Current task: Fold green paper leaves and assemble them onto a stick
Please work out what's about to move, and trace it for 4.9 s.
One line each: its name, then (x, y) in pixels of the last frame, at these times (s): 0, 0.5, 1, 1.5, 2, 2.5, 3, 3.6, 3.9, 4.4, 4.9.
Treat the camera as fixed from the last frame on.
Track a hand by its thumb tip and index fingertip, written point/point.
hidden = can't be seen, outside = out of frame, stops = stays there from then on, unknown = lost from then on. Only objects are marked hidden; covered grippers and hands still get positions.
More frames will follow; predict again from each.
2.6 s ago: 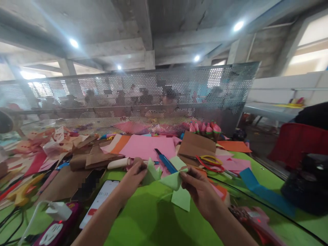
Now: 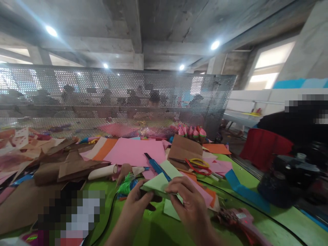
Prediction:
folded light green paper leaf: (158, 185) (156, 185) (157, 186) (163, 190) (165, 189) (165, 190) (165, 192) (162, 198) (162, 199) (161, 197) (157, 188)
left hand: (157, 189)/(153, 184) (154, 184)/(154, 184) (154, 184)/(156, 185) (160, 192)/(163, 190) (156, 187)/(159, 186) (154, 185)/(157, 188) (154, 189)/(156, 194) (158, 192)/(160, 200) (157, 193)/(158, 203) (160, 199)/(159, 210) (153, 185)/(153, 196)
right hand: (172, 191)/(166, 193) (169, 193)/(165, 196) (174, 193)/(165, 187) (167, 187)/(167, 189) (170, 183)/(170, 186) (169, 185)/(169, 187) (168, 187)/(168, 189) (167, 192)/(164, 189) (166, 192)/(165, 191) (163, 192)/(163, 190) (163, 192)/(167, 196)

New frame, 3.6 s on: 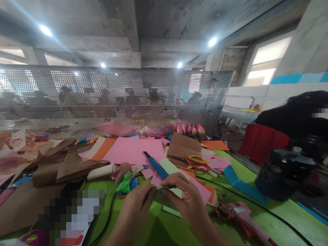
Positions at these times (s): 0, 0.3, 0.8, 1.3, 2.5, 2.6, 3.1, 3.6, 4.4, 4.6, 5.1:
folded light green paper leaf: (161, 195) (161, 196) (159, 194) (156, 185) (155, 188) (156, 188) (154, 179) (148, 181) (159, 192) (159, 196) (157, 187)
left hand: (156, 189)/(159, 197) (155, 190)/(157, 200) (158, 196)/(158, 207) (151, 183)/(151, 194) (152, 184)/(150, 196) (151, 184)/(151, 195) (151, 183)/(151, 185) (151, 181)/(150, 185) (156, 192)/(153, 206) (158, 194)/(154, 209) (152, 186)/(149, 199)
right hand: (165, 189)/(162, 186) (164, 189)/(163, 188) (162, 189)/(162, 187) (162, 189)/(166, 193) (160, 190)/(164, 196) (160, 189)/(164, 196) (164, 182)/(168, 190) (161, 185)/(164, 193) (161, 190)/(162, 192) (163, 187)/(165, 195) (160, 192)/(164, 194)

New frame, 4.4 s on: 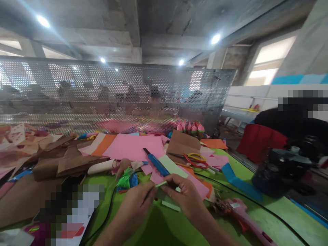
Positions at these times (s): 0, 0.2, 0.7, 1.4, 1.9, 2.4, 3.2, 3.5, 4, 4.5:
folded light green paper leaf: (160, 187) (161, 191) (159, 182) (156, 181) (154, 178) (160, 183) (151, 190) (148, 210) stops
left hand: (156, 187)/(153, 201) (158, 189)/(154, 203) (152, 181)/(149, 194) (151, 182)/(151, 189) (149, 180)/(147, 189) (155, 186)/(157, 191) (146, 191)/(146, 198) (149, 190)/(152, 176) (157, 188)/(161, 189) (157, 185)/(161, 186)
right hand: (161, 185)/(162, 187) (163, 183)/(165, 190) (160, 187)/(164, 190) (160, 183)/(166, 192) (164, 178)/(167, 185) (158, 188)/(162, 193) (166, 176)/(169, 180) (165, 179)/(169, 188) (160, 189)/(166, 196) (160, 186)/(165, 194)

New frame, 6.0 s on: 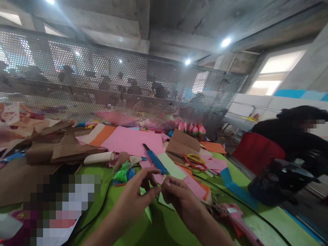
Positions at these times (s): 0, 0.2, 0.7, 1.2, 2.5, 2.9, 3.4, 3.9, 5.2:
folded light green paper leaf: (148, 209) (148, 209) (148, 202) (156, 187) (158, 181) (159, 181) (164, 174) (163, 169) (162, 168)
left hand: (162, 190)/(163, 179) (159, 186)/(161, 188) (137, 199)/(146, 191) (152, 186)/(154, 190) (154, 177)/(153, 178) (154, 178)/(150, 188) (153, 178)/(147, 189) (152, 175)/(149, 186) (149, 178)/(145, 187)
right hand: (164, 183)/(168, 193) (159, 192)/(162, 197) (151, 201)/(151, 182) (158, 185)/(160, 188) (162, 181)/(167, 188) (165, 180)/(169, 188) (170, 174)/(174, 182) (171, 171)/(174, 180) (171, 169)/(169, 173)

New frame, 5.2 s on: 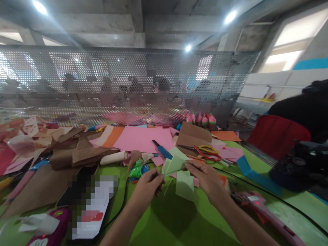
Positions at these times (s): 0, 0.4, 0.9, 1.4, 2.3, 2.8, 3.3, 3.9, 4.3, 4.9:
folded light green paper leaf: (176, 164) (172, 180) (174, 192) (170, 214) (165, 218) (164, 218) (161, 213) stops
folded light green paper leaf: (167, 168) (160, 178) (163, 178) stops
thin wooden stick: hidden hidden hidden hidden (195, 151) (160, 210) (166, 222) (166, 223) (166, 227) (165, 231)
left hand: (164, 174)/(161, 183) (154, 181)/(161, 167) (162, 188)/(174, 179) (155, 213)/(166, 209) (150, 228)/(161, 226) (154, 227)/(158, 232) (152, 227)/(158, 231) (154, 229)/(162, 221) (156, 227)/(161, 221) (155, 229)/(158, 234)
right hand: (185, 163)/(183, 167) (180, 171)/(181, 178) (178, 180)/(174, 172) (194, 159)/(191, 160) (204, 154)/(201, 152) (176, 216)/(172, 216) (176, 222)/(173, 226) (176, 227)/(170, 227) (180, 229)/(169, 228) (179, 239)/(173, 234)

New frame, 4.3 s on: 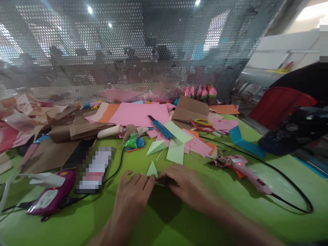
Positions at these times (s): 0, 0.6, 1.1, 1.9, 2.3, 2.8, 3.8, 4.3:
left hand: (149, 181)/(154, 178) (148, 183)/(151, 186) (150, 183)/(152, 186) (148, 185)/(152, 188) (150, 187)/(157, 186) (146, 188)/(157, 183) (149, 182)/(158, 176) (147, 185)/(152, 180)
right hand: (169, 182)/(160, 182) (168, 189)/(162, 186) (166, 183)/(163, 183) (167, 184)/(165, 184) (165, 182)/(166, 185) unknown

